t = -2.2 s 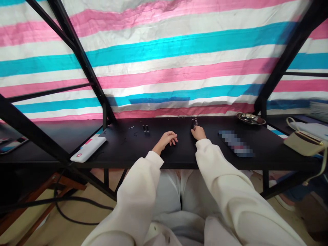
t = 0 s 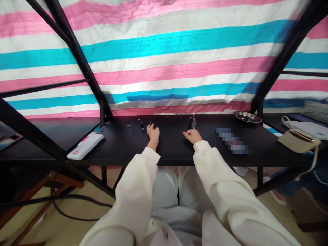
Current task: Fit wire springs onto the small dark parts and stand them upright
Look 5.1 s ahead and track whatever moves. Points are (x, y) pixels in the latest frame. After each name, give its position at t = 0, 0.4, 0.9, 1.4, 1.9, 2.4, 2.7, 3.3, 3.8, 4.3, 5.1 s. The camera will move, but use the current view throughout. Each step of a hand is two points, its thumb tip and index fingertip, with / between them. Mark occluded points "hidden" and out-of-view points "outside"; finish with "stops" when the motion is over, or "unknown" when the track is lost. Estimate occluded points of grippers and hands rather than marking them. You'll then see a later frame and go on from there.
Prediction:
small dark pen-like part: (150, 126) (176, 131) (178, 132) (178, 132) (178, 132) (178, 129) (177, 132) (177, 135) (189, 127) (191, 125) (191, 125)
left hand: (157, 129)/(155, 123) (170, 134)/(175, 129) (174, 133)/(173, 132) (176, 133)/(174, 132) (175, 132)/(174, 131) (172, 130)/(170, 129) (176, 134)/(174, 133) (177, 136)/(177, 134) (176, 134)/(176, 132) stops
right hand: (184, 133)/(187, 139) (180, 132)/(181, 130) (181, 132)/(181, 132) (180, 132)/(181, 131) (181, 131)/(181, 130) (183, 129)/(184, 129) (180, 133)/(180, 131) (177, 138)/(178, 138) (186, 131)/(187, 133) (189, 130)/(189, 130) (191, 131)/(193, 132)

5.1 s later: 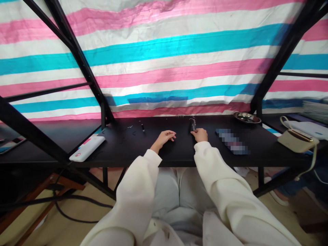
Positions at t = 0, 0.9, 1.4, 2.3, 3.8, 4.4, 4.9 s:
left hand: (175, 134)/(176, 134) (175, 135)/(176, 134) (175, 135)/(176, 134) (175, 135)/(176, 135) (152, 130)/(148, 126) (151, 130)/(147, 126) (154, 130)/(149, 124)
right hand: (192, 132)/(193, 133) (191, 132)/(195, 133) (192, 132)/(195, 133) (194, 132)/(194, 132) (194, 125)/(198, 127) (194, 127)/(195, 129) (191, 128)/(191, 131)

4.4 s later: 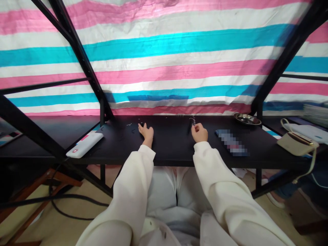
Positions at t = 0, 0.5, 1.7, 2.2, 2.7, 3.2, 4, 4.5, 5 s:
small dark pen-like part: (142, 125) (147, 126) (174, 132) (173, 132) (173, 133) (173, 132) (174, 131) (176, 130) (174, 136)
left hand: (150, 128)/(146, 124) (153, 128)/(149, 122) (173, 134)/(172, 132) (172, 130)/(170, 133) (173, 131)/(171, 135) (172, 129)/(172, 136) (171, 129)/(169, 134) (168, 129)/(166, 130) (174, 137)/(174, 135)
right hand: (193, 127)/(194, 129) (191, 128)/(191, 130) (179, 134)/(176, 133) (178, 134)/(177, 135) (177, 134)/(177, 137) (178, 133)/(176, 134) (180, 132)/(178, 130) (180, 132)/(178, 131) (176, 137)/(174, 136)

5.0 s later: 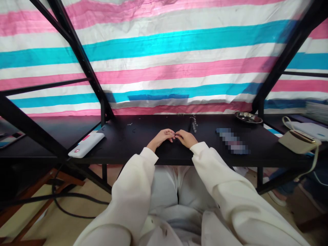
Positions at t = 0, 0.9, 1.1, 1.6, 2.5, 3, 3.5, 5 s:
small dark pen-like part: (175, 135) (191, 126) (191, 126) (192, 126) (190, 126) (190, 126) (190, 126) (189, 129)
left hand: (175, 136)/(174, 134) (172, 133)/(171, 132) (172, 133)/(171, 133) (172, 133)/(171, 133) (169, 134)/(170, 133) (183, 135)/(184, 130) (183, 134)/(185, 125) (187, 133)/(187, 133)
right hand: (176, 136)/(174, 135) (190, 130)/(190, 131) (190, 130)/(190, 131) (192, 132)/(192, 131) (193, 133)/(198, 133) stops

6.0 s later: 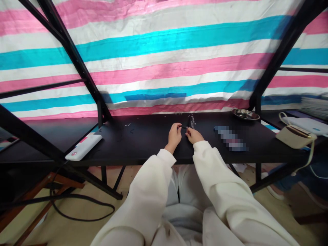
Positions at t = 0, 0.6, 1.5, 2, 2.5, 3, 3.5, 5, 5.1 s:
small dark pen-like part: (183, 127) (184, 128) (185, 129) (184, 131) (184, 132) (169, 127) (138, 124) (146, 127) (146, 127)
left hand: (179, 128)/(181, 125) (181, 127)/(183, 125) (185, 131)/(188, 128) (185, 132)/(185, 130) (186, 133)/(185, 132) (173, 129)/(172, 130) (141, 128)/(139, 128) (146, 129)/(145, 128) (145, 128)/(145, 127)
right hand: (186, 134)/(186, 134) (186, 134)/(185, 134) (185, 135)/(186, 134) (185, 135)/(186, 135) (186, 135)/(185, 135) (182, 135)/(183, 134) (183, 134)/(182, 135) (193, 133)/(196, 130) (193, 133)/(196, 130)

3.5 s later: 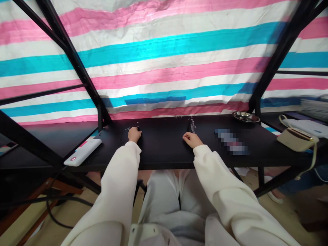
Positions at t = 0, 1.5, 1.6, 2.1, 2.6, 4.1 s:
small dark pen-like part: (138, 128) (146, 131) (146, 131) (139, 128) stops
left hand: (142, 132)/(139, 132) (146, 133)/(145, 132) (146, 132)/(146, 131) (142, 130)/(140, 131) (142, 132)/(140, 132) (182, 131)/(182, 129)
right hand: (184, 138)/(183, 138) (194, 136)/(196, 133) (194, 136)/(196, 133) (194, 137)/(196, 133) (194, 136)/(196, 134) (193, 133)/(194, 133)

